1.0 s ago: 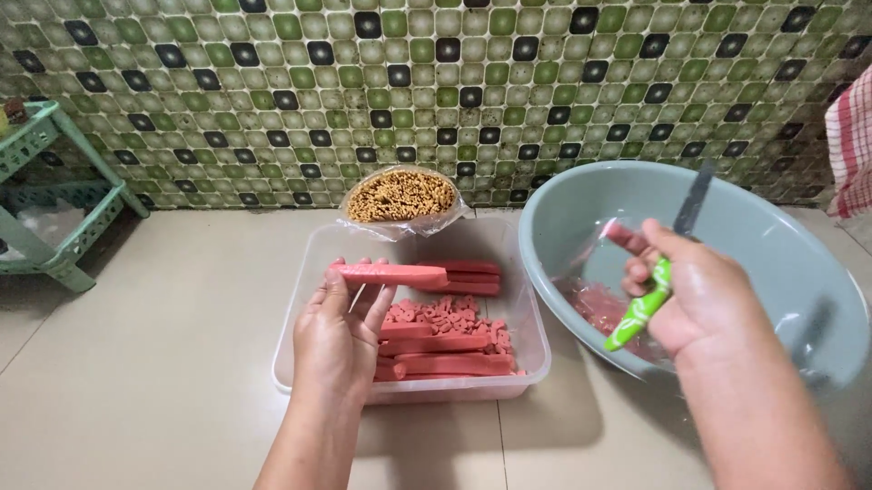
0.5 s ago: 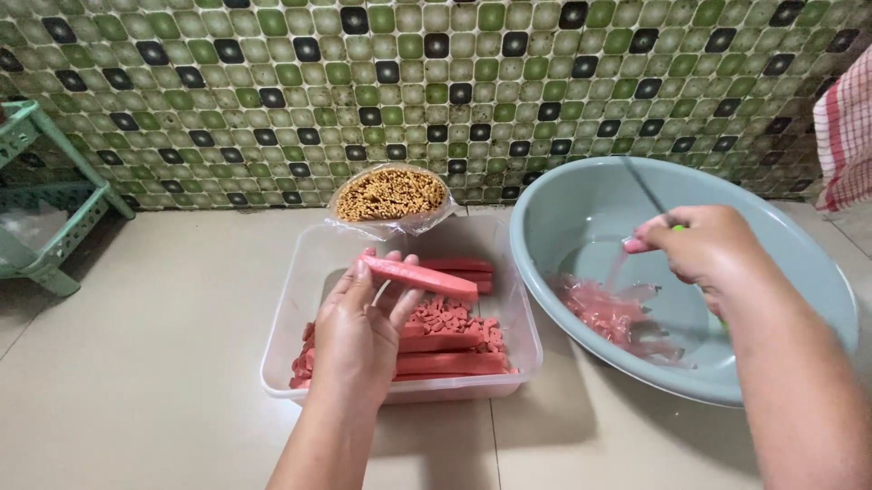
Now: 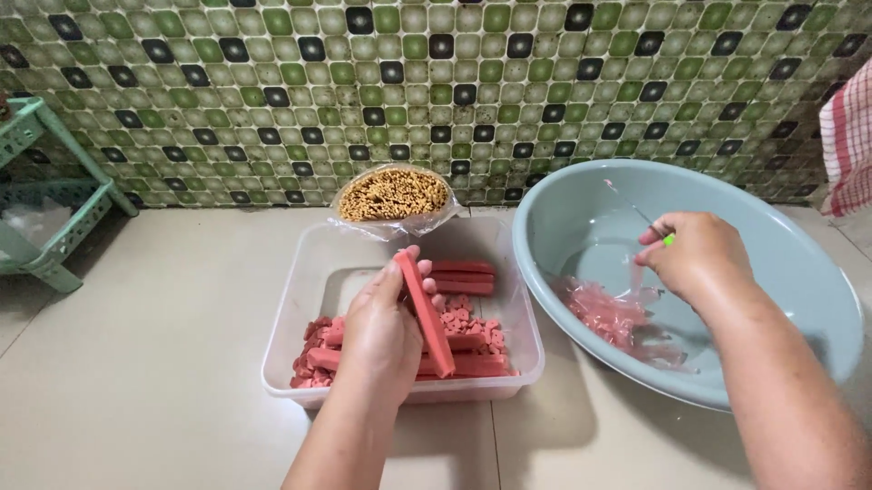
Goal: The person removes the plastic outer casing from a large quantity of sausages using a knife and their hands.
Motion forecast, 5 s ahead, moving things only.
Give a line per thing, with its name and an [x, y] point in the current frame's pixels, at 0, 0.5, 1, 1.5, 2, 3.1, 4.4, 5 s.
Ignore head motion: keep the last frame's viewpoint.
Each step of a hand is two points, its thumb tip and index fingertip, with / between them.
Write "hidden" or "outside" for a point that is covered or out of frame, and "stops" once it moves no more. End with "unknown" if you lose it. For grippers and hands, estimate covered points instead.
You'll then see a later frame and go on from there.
green-handled knife: [662, 235] [602, 234] [523, 242] [556, 242] [617, 234] [676, 248] [442, 304] [461, 304]
pink sausage: [424, 313] [443, 300] [456, 296] [428, 267] [386, 274] [399, 348] stops
clear plastic sausage casing: hidden hidden [462, 263] [475, 259] [505, 252] [642, 294] hidden hidden
left hand: [394, 260]/[415, 251] [459, 258]/[456, 235] [468, 267]/[480, 255] [394, 243]/[395, 237] [332, 279]/[336, 265] [370, 313]/[380, 305] [432, 321]/[421, 315] [430, 303]/[420, 283]
right hand: [649, 259]/[643, 253] [548, 228]/[548, 251] [467, 250]/[471, 253] [511, 239]/[513, 241] [571, 221]/[564, 232] [659, 259]/[681, 243] [455, 328]/[436, 281] [463, 321]/[462, 291]

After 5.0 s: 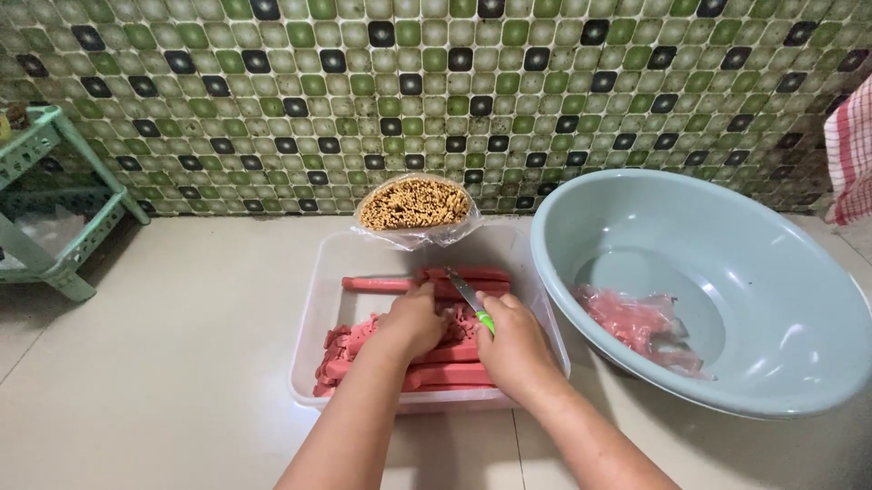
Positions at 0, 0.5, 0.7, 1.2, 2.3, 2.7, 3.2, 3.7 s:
green-handled knife: [478, 310] [481, 305] [483, 306] [492, 303] [476, 290] [469, 300] [460, 298] [469, 300]
pink sausage: hidden [460, 305] [462, 306] [450, 293] [423, 289] [424, 289] [400, 274] [390, 280]
left hand: [448, 310]/[435, 290] [436, 310]/[427, 294] [434, 314]/[432, 298] [444, 280]/[435, 284] [429, 275]/[423, 267] [431, 278]/[427, 266] [399, 274]/[398, 253] [382, 265]/[367, 263]
right hand: [481, 327]/[478, 297] [483, 319]/[482, 291] [485, 319]/[481, 290] [490, 319]/[492, 281] [479, 309]/[469, 269] [469, 308]/[453, 282] [465, 313]/[453, 286] [469, 307]/[463, 281]

